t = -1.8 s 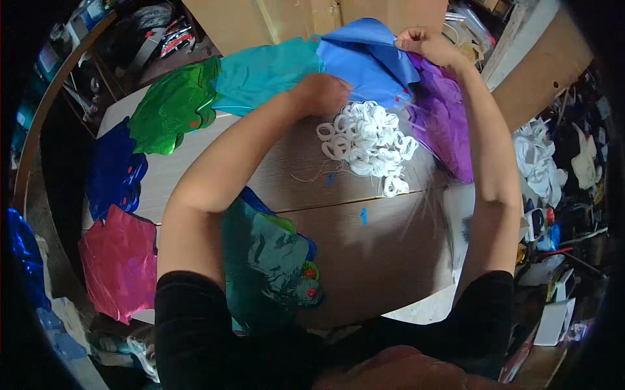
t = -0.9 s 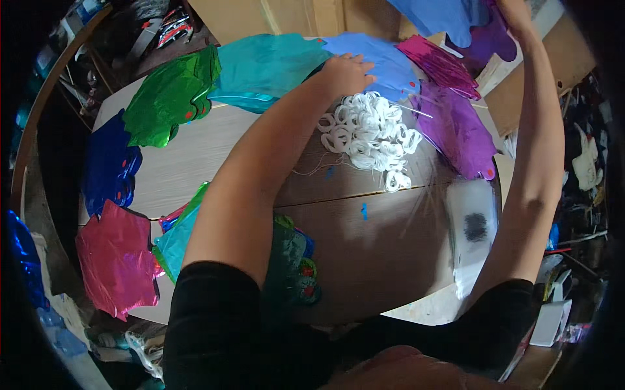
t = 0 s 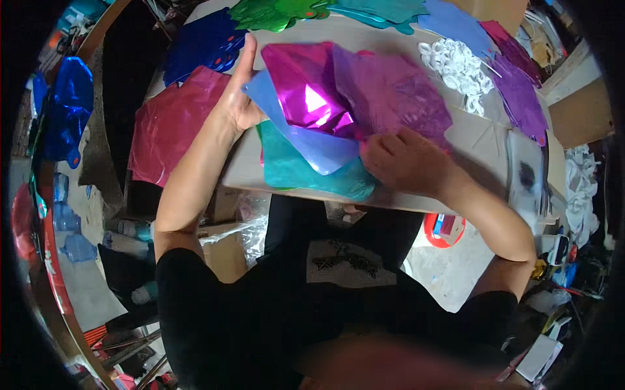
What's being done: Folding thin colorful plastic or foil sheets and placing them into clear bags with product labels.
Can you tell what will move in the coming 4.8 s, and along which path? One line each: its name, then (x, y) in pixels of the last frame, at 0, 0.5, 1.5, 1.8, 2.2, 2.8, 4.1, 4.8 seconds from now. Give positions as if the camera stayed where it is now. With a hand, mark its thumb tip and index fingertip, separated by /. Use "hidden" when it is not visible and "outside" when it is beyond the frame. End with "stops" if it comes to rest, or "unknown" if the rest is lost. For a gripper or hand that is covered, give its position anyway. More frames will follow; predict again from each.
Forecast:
purple foil balloon sheet: (395, 96) (383, 106) (394, 109) (308, 139) (325, 128) (325, 127) (321, 62) (309, 94)
light blue foil balloon sheet: (308, 141) (298, 163) (294, 68) (313, 62) (301, 59) (313, 59) (288, 181) (288, 181)
shiny magenta foil balloon sheet: (308, 88) (301, 115) (320, 135) (387, 112) (356, 188) (357, 193) (346, 132) (341, 140)
left hand: (248, 35)/(306, 62) (288, 74)/(300, 83) (280, 97)/(290, 89) (278, 72)/(293, 80) (287, 101)/(295, 92) (288, 98)/(293, 87) (279, 98)/(281, 93) (307, 125)/(308, 115)
right hand: (381, 162)/(368, 147) (404, 164)/(396, 153) (453, 156)/(442, 140) (392, 178)/(385, 186) (402, 131)/(387, 128) (408, 108)/(391, 86) (414, 92)/(410, 90) (393, 116)/(388, 116)

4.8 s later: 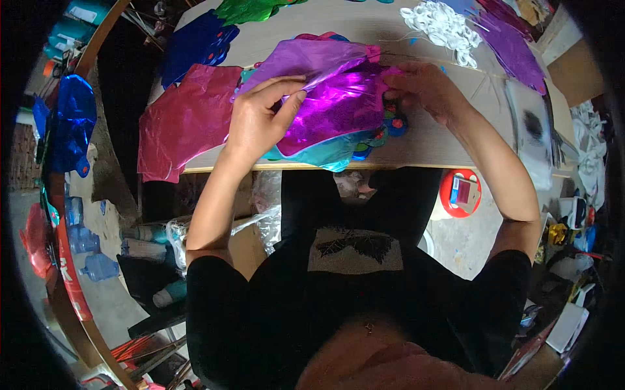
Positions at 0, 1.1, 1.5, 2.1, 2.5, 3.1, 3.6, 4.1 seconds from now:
purple foil balloon sheet: (298, 64) (292, 64) (296, 67) (316, 89) (324, 102) (318, 105) (324, 107) (317, 98)
light blue foil balloon sheet: (289, 149) (289, 149) (270, 124) (244, 90) (255, 77) (282, 46) (298, 40) (354, 35)
shiny magenta foil balloon sheet: (337, 105) (369, 68) (362, 113) (357, 148) (357, 50) hidden hidden hidden
stack of multicolored foil sheets: (327, 144) (327, 144) (327, 144) (308, 108) (306, 108) (311, 105) (321, 106) (314, 106)
left hand: (301, 94)/(300, 85) (329, 105)/(334, 97) (344, 150)/(332, 102) (335, 176)/(313, 124) (266, 128)/(235, 103) (280, 90)/(251, 65) (282, 87)/(256, 47) (266, 85)/(245, 50)
right hand: (384, 77)/(380, 78) (399, 64)/(393, 53) (372, 71)/(359, 51) (396, 120)/(388, 110) (373, 113)/(362, 69) (349, 93)/(345, 53) (343, 59)/(341, 37) (365, 69)/(370, 60)

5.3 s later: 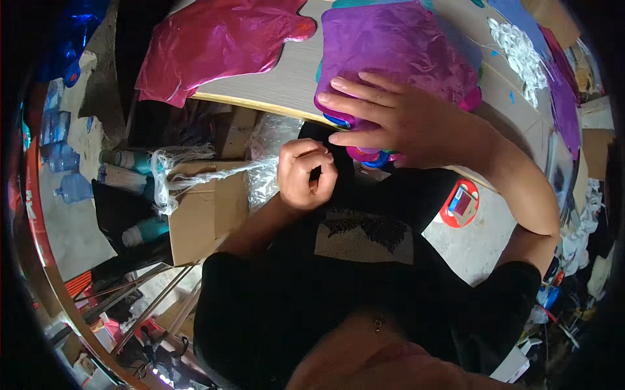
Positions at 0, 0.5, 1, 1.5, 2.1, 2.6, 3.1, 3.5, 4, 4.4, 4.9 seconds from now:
purple foil balloon sheet: (391, 51) (390, 51) (393, 51) (396, 60) (397, 38) (400, 52) (397, 60) (405, 61) (398, 75) (387, 74) (384, 75)
light blue foil balloon sheet: hidden hidden hidden hidden (452, 27) (445, 24) outside outside outside outside (403, 1)
stack of multicolored foil sheets: (391, 60) (390, 59) (394, 62) (399, 68) (399, 51) (402, 57) (398, 63) (407, 62) (399, 73) (392, 72) (390, 73)
left hand: (331, 158)/(331, 156) (339, 154)/(336, 149) (357, 148)/(363, 145) (365, 128)/(371, 136) (346, 122)/(341, 107) (364, 108)/(358, 102) (362, 153)/(357, 124) (365, 171)/(394, 110) (392, 7)/outside (412, 11)/outside (390, 11)/outside
right hand: (390, 159)/(342, 138) (379, 152)/(341, 130) (392, 158)/(349, 127) (410, 150)/(388, 106) (408, 90)/(428, 92) (403, 128)/(399, 103) (412, 139)/(402, 100) (438, 15)/outside (447, 35)/(451, 19) (430, 35)/(437, 17) (426, 36)/(432, 16)

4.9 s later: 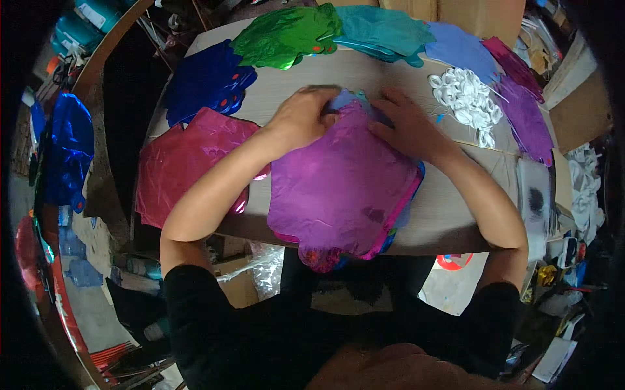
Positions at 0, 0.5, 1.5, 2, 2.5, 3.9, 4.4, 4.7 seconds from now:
purple foil balloon sheet: (342, 180) (340, 186) (341, 190) (339, 189) (348, 186) (344, 171) (335, 175) (332, 169)
light blue foil balloon sheet: (344, 99) (347, 103) (413, 201) (416, 179) (419, 178) hidden hidden hidden
shiny magenta foil balloon sheet: (376, 244) (386, 237) (388, 234) (391, 231) (391, 232) (381, 228) hidden hidden
left hand: (334, 116)/(340, 90) (334, 119)/(344, 90) (340, 139)/(347, 111) (342, 138)/(349, 111) (312, 163)/(317, 135) (359, 254)/(343, 207) (332, 284)/(304, 268) (323, 269)/(311, 256)
right hand: (372, 127)/(375, 101) (368, 130)/(366, 99) (379, 134)/(375, 110) (376, 130)/(372, 104) (371, 120)/(363, 98) (409, 193)/(404, 144) (380, 265)/(327, 244) (363, 262)/(294, 243)

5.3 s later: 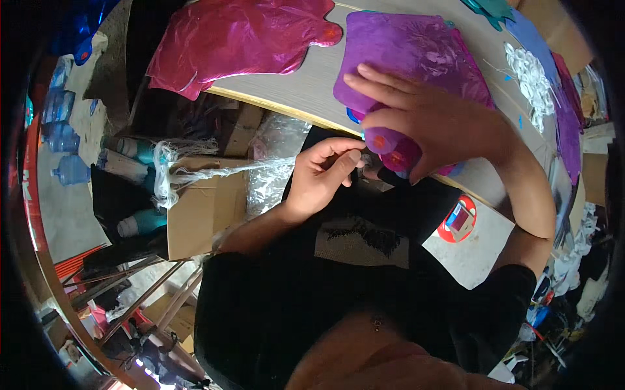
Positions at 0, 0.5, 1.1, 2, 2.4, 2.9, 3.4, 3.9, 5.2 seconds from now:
purple foil balloon sheet: (410, 57) (409, 57) (405, 56) (413, 69) (410, 65) (403, 61) (401, 57) (401, 59) (403, 70)
stack of multicolored foil sheets: (410, 63) (409, 64) (405, 62) (412, 75) (410, 70) (403, 65) (401, 62) (402, 64) (402, 74)
left hand: (354, 156)/(361, 144) (365, 147)/(369, 149) (381, 163)/(383, 164) (369, 159)/(376, 164) (368, 160)/(376, 162) (364, 164)/(370, 165) (368, 153)/(378, 152) (364, 161)/(373, 160) (360, 153)/(365, 158)
right hand: (416, 171)/(366, 122) (417, 171)/(355, 128) (406, 176)/(356, 137) (388, 169)/(348, 136) (369, 163)/(369, 139) (376, 158)/(371, 138) (390, 162)/(373, 129) (392, 167)/(373, 135) (369, 165)/(355, 136)

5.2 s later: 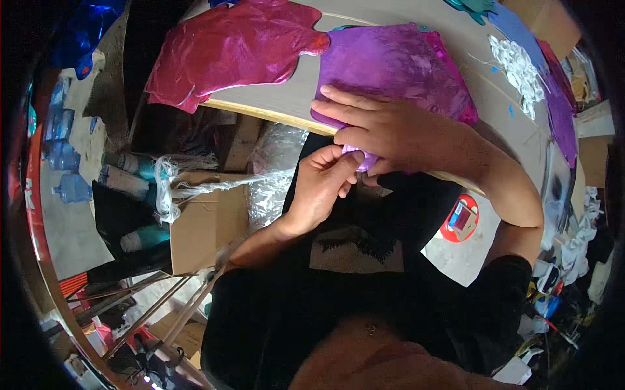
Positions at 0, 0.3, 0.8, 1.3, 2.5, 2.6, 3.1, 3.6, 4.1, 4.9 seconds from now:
purple foil balloon sheet: (391, 70) (395, 77) (398, 89) (399, 89) (393, 107) (394, 107) (392, 104) (397, 99) stops
stack of multicolored foil sheets: (391, 74) (395, 80) (398, 89) (399, 89) (393, 107) (394, 107) (392, 104) (397, 99) stops
left hand: (356, 154)/(361, 158) (354, 159)/(357, 161) (323, 102)/(345, 30) (347, 103)/(351, 32) (419, 48)/(420, 38) (418, 48)/(420, 38) (414, 33)/(413, 26) (326, 42)/(338, 20) (334, 46)/(350, 21) (303, 73)/(311, 46)
right hand: (365, 165)/(350, 137) (368, 175)/(341, 136) (457, 137)/(478, 93) (456, 104)/(462, 69) (449, 61)/(438, 45) (452, 61)/(441, 44) (451, 57)/(439, 35) (404, 54)/(389, 30) (459, 158)/(450, 138) (459, 160)/(450, 140)

